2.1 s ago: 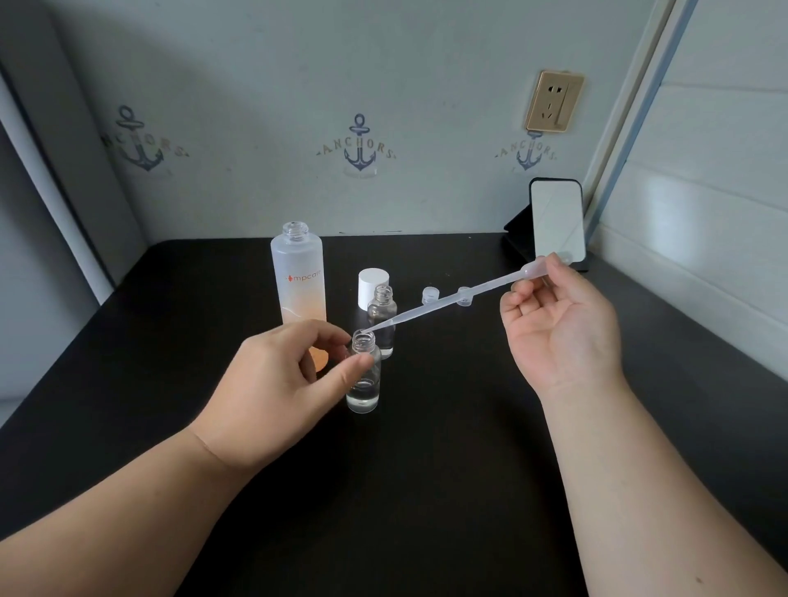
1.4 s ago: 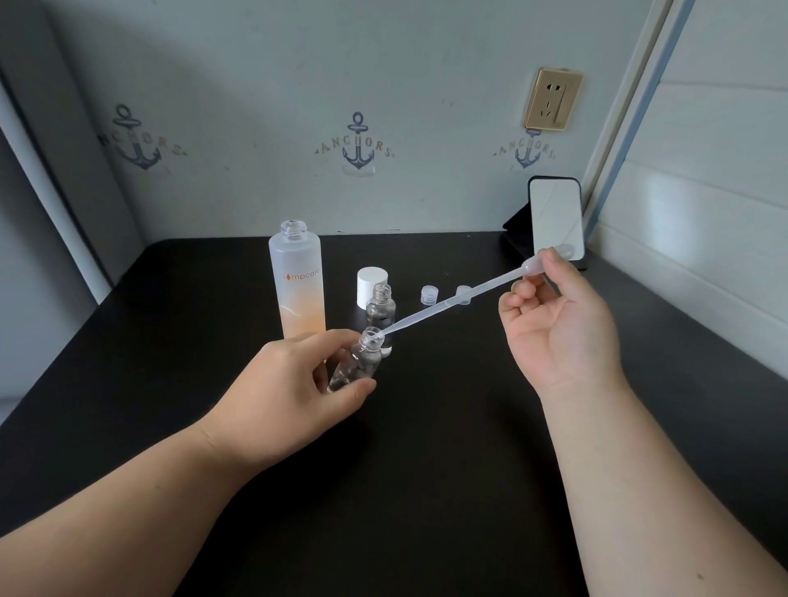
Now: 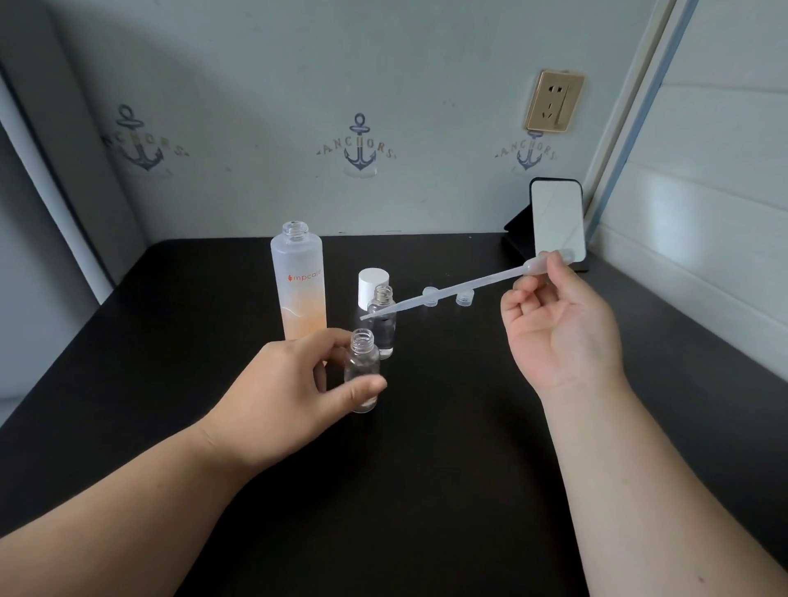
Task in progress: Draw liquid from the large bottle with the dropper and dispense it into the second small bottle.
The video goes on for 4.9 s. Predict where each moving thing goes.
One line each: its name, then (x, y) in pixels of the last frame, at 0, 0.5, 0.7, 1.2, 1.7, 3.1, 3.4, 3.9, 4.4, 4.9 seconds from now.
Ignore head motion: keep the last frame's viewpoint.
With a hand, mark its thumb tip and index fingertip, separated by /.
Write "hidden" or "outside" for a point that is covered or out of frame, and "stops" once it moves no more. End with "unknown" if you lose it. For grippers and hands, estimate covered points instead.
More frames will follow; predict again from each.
translucent plastic dropper: (468, 287) (462, 275) (458, 258) (462, 258) (462, 273) (449, 277) (471, 263) (471, 289) stops
large frosted white and orange bottle: (302, 299) (301, 299) (301, 300) (316, 303) (323, 315) (328, 317) (315, 307) (302, 299) stops
left hand: (380, 376)/(368, 357) (331, 321)/(291, 277) (329, 320)/(308, 304) (333, 327)/(324, 290) (323, 338)/(317, 289) (329, 341)/(316, 288) (323, 328)/(309, 283) (332, 321)/(307, 297) (300, 306)/(281, 276) (341, 345)/(344, 341)
right hand: (539, 256)/(537, 260) (535, 257)/(541, 266) (534, 256)/(533, 261) (535, 254)/(529, 258) (526, 261)/(537, 264) (515, 261)/(508, 267) (540, 256)/(532, 264) (539, 257)/(540, 265) (533, 257)/(530, 270) (533, 257)/(532, 266)

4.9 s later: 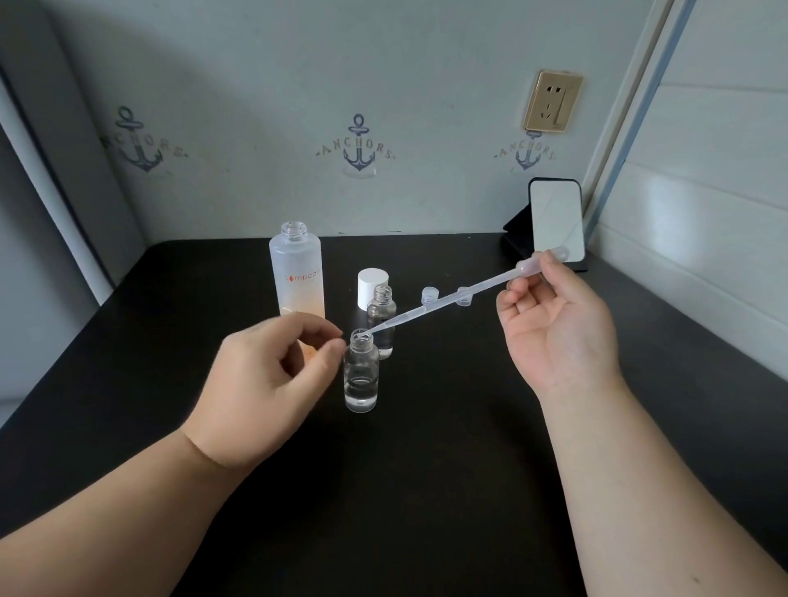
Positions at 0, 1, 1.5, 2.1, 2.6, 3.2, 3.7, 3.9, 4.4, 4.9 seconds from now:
translucent plastic dropper: (467, 293) (473, 290) (474, 291) (473, 290) (470, 292) (457, 278) (459, 247) (453, 253) (450, 280) (386, 310)
large frosted white and orange bottle: (299, 299) (299, 299) (299, 299) (299, 299) (299, 299) (300, 299) (305, 299) (309, 299) (329, 315) (339, 321)
left hand: (341, 345)/(343, 341) (369, 394)/(379, 359) (369, 397)/(375, 359) (374, 402)/(380, 371) (386, 403)/(371, 377) (323, 314)/(283, 280) (324, 321)/(312, 286) (324, 323)/(319, 284) (323, 343)/(318, 286) (331, 347)/(325, 289)
right hand: (531, 257)/(530, 266) (536, 251)/(544, 261) (536, 252)/(546, 259) (534, 255)/(545, 257) (536, 257)/(537, 258) (527, 260)/(524, 261) (531, 253)/(522, 256) (529, 253)/(521, 256) (506, 264)/(515, 263) (439, 294)/(441, 291)

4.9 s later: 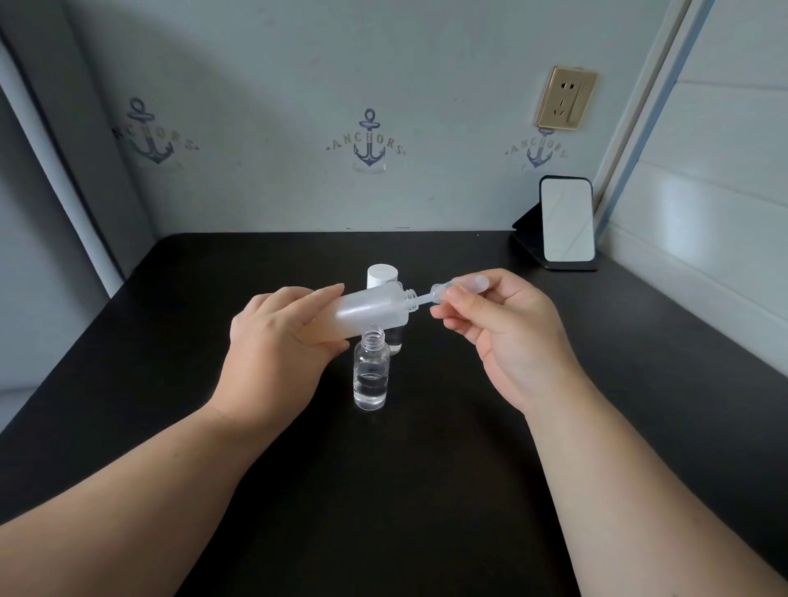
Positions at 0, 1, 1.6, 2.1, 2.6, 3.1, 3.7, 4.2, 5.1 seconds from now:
translucent plastic dropper: (398, 306) (477, 260) (485, 274) (476, 290) (478, 289) (486, 288) (487, 286) (485, 288) (473, 272)
large frosted white and orange bottle: (350, 316) (332, 302) (310, 290) stops
left hand: (340, 342)/(335, 284) (331, 328)/(315, 270) (336, 312)/(302, 274) (288, 287)/(273, 269) (391, 393)/(377, 373) (380, 382)/(387, 337) (381, 381)/(382, 334) (379, 382)/(383, 336) (376, 351)/(369, 330)
right hand: (451, 291)/(454, 288) (548, 254)/(541, 256) (551, 255)/(552, 258) (543, 258)/(543, 264) (544, 254)/(546, 260) (547, 249)/(556, 259) (549, 248)/(558, 256) (550, 253)/(555, 255) (543, 256)/(543, 260)

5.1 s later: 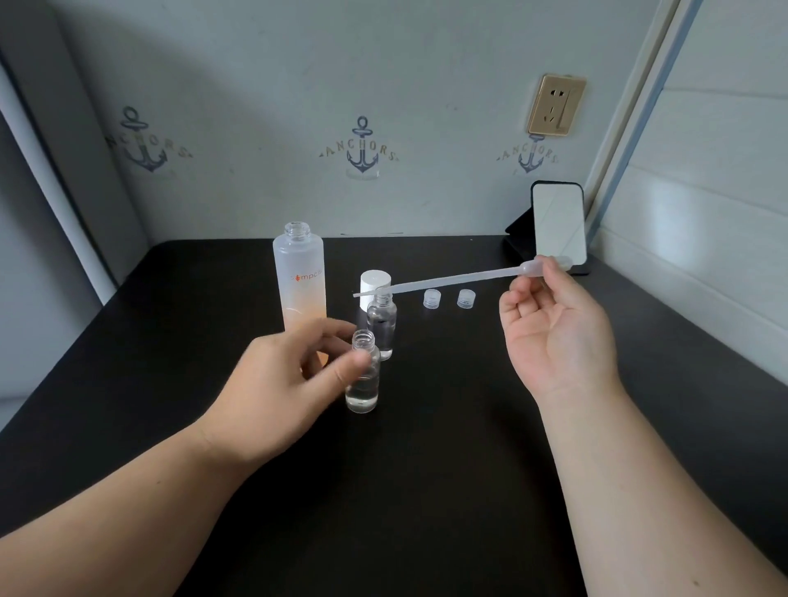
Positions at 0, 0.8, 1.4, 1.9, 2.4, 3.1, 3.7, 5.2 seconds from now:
translucent plastic dropper: (464, 278) (457, 262) (472, 260) (451, 282) (399, 305) (445, 277) (468, 274) (466, 294)
large frosted white and orange bottle: (303, 299) (306, 301) (314, 303) (331, 316) (335, 321) (328, 313) (297, 295) (293, 294)
left hand: (368, 357)/(361, 336) (326, 320)/(311, 291) (320, 325)/(313, 285) (325, 341)/(320, 290) (331, 345)/(325, 291) (322, 337)/(311, 284) (316, 314)/(301, 297) (382, 391)/(376, 349)
right hand: (533, 262)/(533, 266) (533, 258)/(537, 263) (544, 255)/(538, 259) (508, 269)/(516, 267) (451, 292)/(456, 290) (508, 267)/(508, 270) (538, 263)/(536, 266) (532, 265)/(532, 273)

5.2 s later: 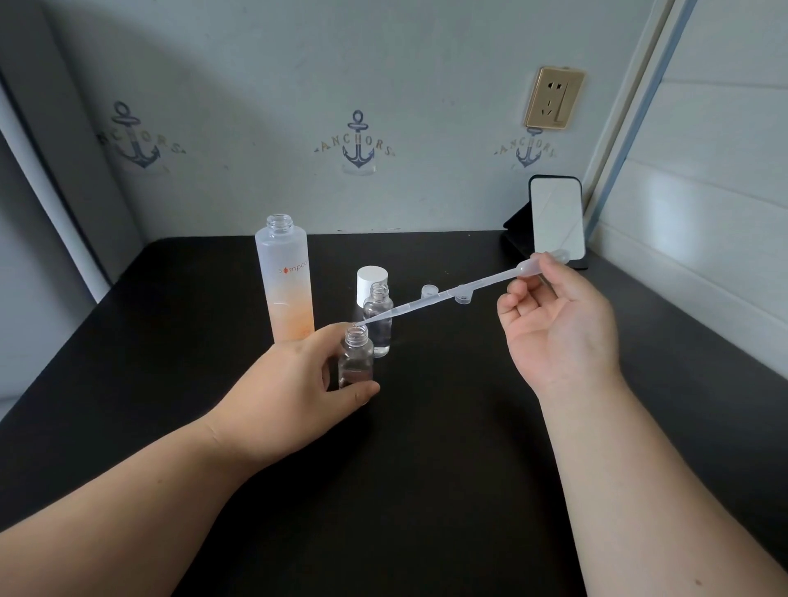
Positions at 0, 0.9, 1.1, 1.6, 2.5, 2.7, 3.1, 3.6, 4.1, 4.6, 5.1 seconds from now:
translucent plastic dropper: (463, 289) (470, 287) (471, 287) (466, 287) (453, 268) (451, 251) (454, 249) (437, 279) (387, 301) (414, 290) (463, 259)
large frosted white and orange bottle: (287, 291) (287, 291) (287, 291) (287, 291) (288, 291) (287, 293) (300, 294) (321, 311) (327, 318) (325, 317) (304, 299)
left hand: (378, 387)/(372, 346) (371, 386)/(374, 301) (373, 388)/(375, 300) (374, 389)/(370, 357) (316, 309)/(291, 281) (312, 311)/(288, 285) (313, 318)/(304, 279) (317, 335)/(314, 285) (326, 342)/(319, 288) (323, 341)/(317, 289) (310, 323)/(300, 276)
right hand: (530, 259)/(529, 267) (531, 252)/(538, 257) (530, 253)/(539, 257) (527, 257)/(534, 256) (527, 254)/(523, 259) (528, 252)/(519, 256) (528, 250)/(523, 253) (496, 269)/(503, 268) (445, 293)/(438, 290) (477, 273)/(473, 270) (534, 256)/(527, 259)

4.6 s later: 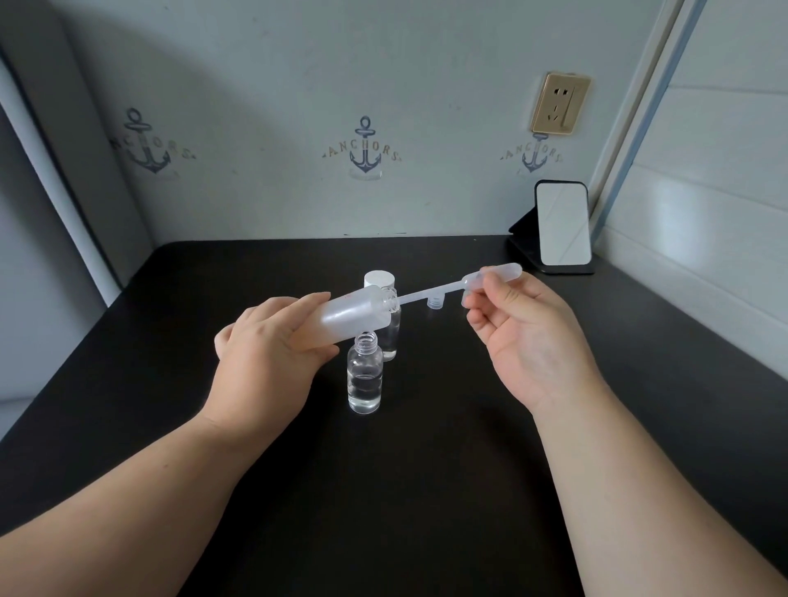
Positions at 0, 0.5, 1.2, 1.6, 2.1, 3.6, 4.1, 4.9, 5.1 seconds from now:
translucent plastic dropper: (422, 295) (470, 264) (472, 294) (470, 299) (472, 295) (478, 292) (469, 284) (466, 255) (465, 259)
large frosted white and orange bottle: (332, 321) (312, 303) (298, 296) (298, 296) (298, 296) (298, 296) (298, 296) (313, 299) (313, 302)
left hand: (331, 345)/(325, 294) (318, 327)/(308, 280) (329, 315)/(297, 286) (299, 328)/(298, 298) (385, 398)/(373, 354) (380, 398)/(371, 353) (305, 311)/(307, 302) (326, 327)/(319, 300) (326, 327)/(317, 294)
right hand: (485, 278)/(481, 276) (542, 262)/(535, 264) (538, 267)/(535, 270) (534, 268)/(531, 273) (536, 263)/(534, 270) (545, 260)/(546, 266) (537, 260)/(535, 263) stops

